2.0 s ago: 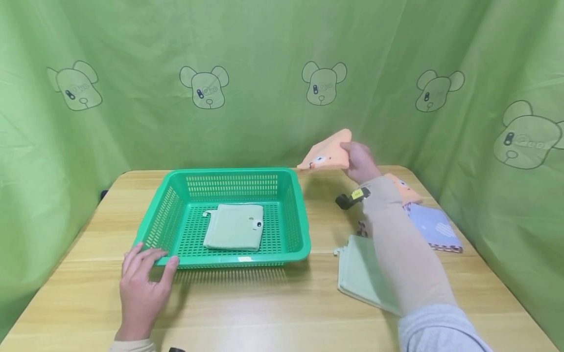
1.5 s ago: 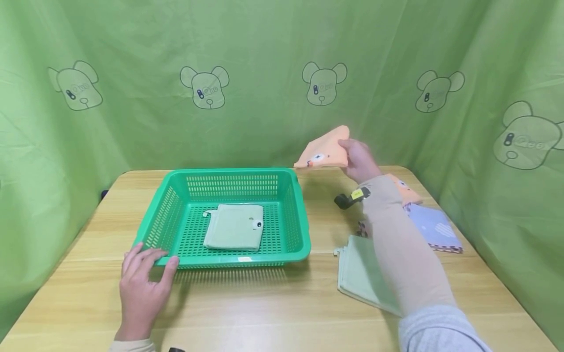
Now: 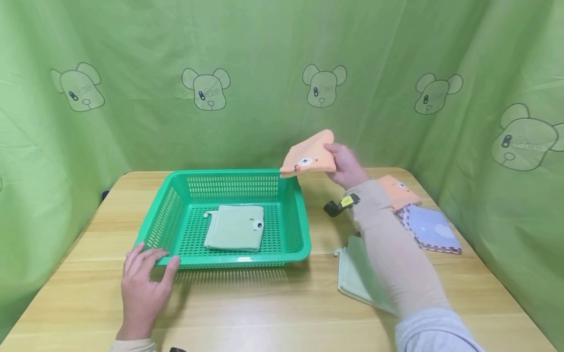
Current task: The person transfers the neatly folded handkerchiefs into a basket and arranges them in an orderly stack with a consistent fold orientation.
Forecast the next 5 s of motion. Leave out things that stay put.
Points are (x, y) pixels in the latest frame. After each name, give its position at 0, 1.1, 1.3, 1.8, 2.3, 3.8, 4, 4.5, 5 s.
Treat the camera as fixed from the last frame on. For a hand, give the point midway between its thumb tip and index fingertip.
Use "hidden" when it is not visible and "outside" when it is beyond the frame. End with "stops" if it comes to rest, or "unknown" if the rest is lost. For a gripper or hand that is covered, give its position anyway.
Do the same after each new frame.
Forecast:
folded orange handkerchief: (309, 155) (294, 161) (291, 162) (283, 164) (275, 167) (257, 172) (255, 172) (249, 171) (246, 185)
right hand: (335, 144) (318, 149) (316, 150) (308, 152) (300, 154) (283, 158) (281, 159) (273, 157) (266, 170)

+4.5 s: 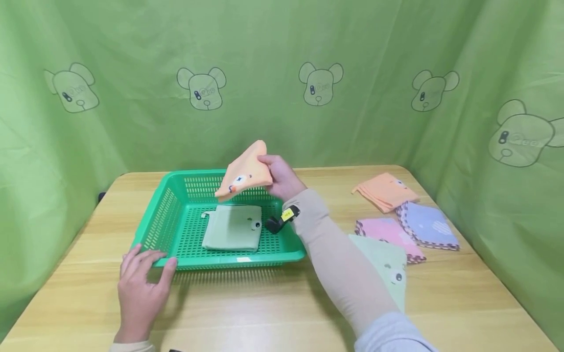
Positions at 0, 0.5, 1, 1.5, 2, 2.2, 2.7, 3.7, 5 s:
folded orange handkerchief: (246, 171) (243, 184) (241, 191) (236, 195) (230, 206) (230, 206) (227, 210) (230, 218) (233, 221)
right hand: (270, 157) (263, 170) (262, 177) (260, 182) (253, 194) (252, 193) (250, 197) (261, 208) (268, 195)

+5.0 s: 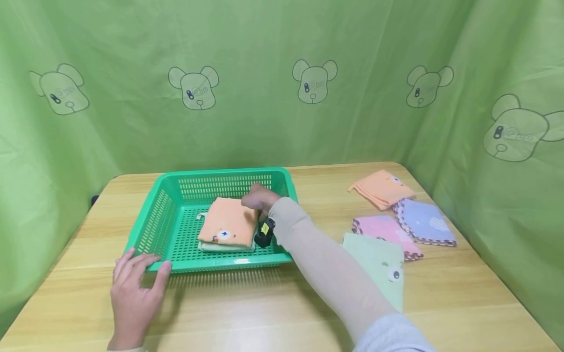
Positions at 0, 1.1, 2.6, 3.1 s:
right hand: (264, 195) (261, 184) (306, 151) (336, 152)

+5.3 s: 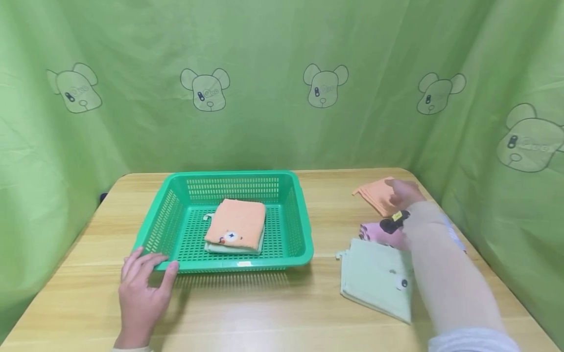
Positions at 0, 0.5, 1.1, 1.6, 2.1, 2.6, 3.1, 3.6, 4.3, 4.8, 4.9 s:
folded orange handkerchief: (381, 196) (381, 196) (380, 194) (383, 194) (383, 193) (381, 193) (378, 191) (379, 189) (379, 186) stops
right hand: (400, 182) (421, 192) (414, 206) (418, 203) (410, 192) (406, 190) (403, 186) unknown

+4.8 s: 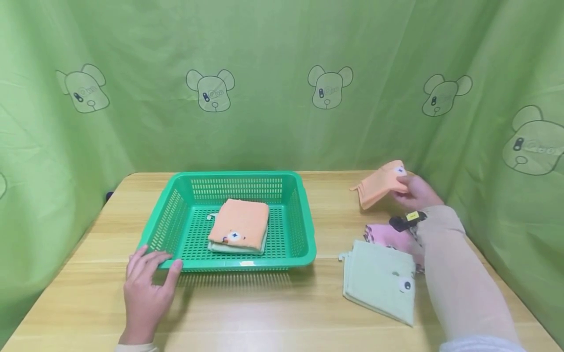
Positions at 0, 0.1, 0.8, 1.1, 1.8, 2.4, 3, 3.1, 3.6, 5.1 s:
folded orange handkerchief: (382, 184) (382, 183) (374, 176) (372, 175) (365, 173) (357, 172) (351, 169) (350, 168) (346, 166) (334, 158)
right hand: (405, 174) (404, 174) (397, 167) (395, 166) (387, 164) (379, 163) (375, 160) (375, 160) (370, 157) (358, 147)

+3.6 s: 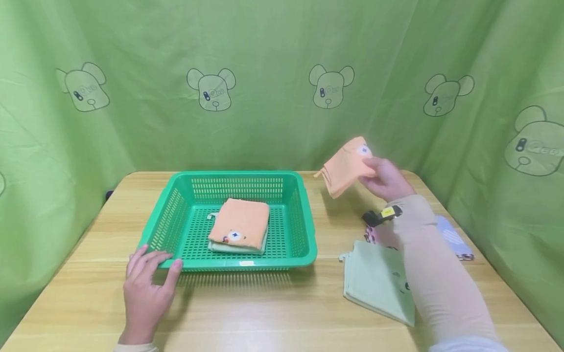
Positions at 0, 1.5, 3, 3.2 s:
folded orange handkerchief: (347, 166) (335, 157) hidden (316, 157)
right hand: (371, 157) (359, 147) unknown

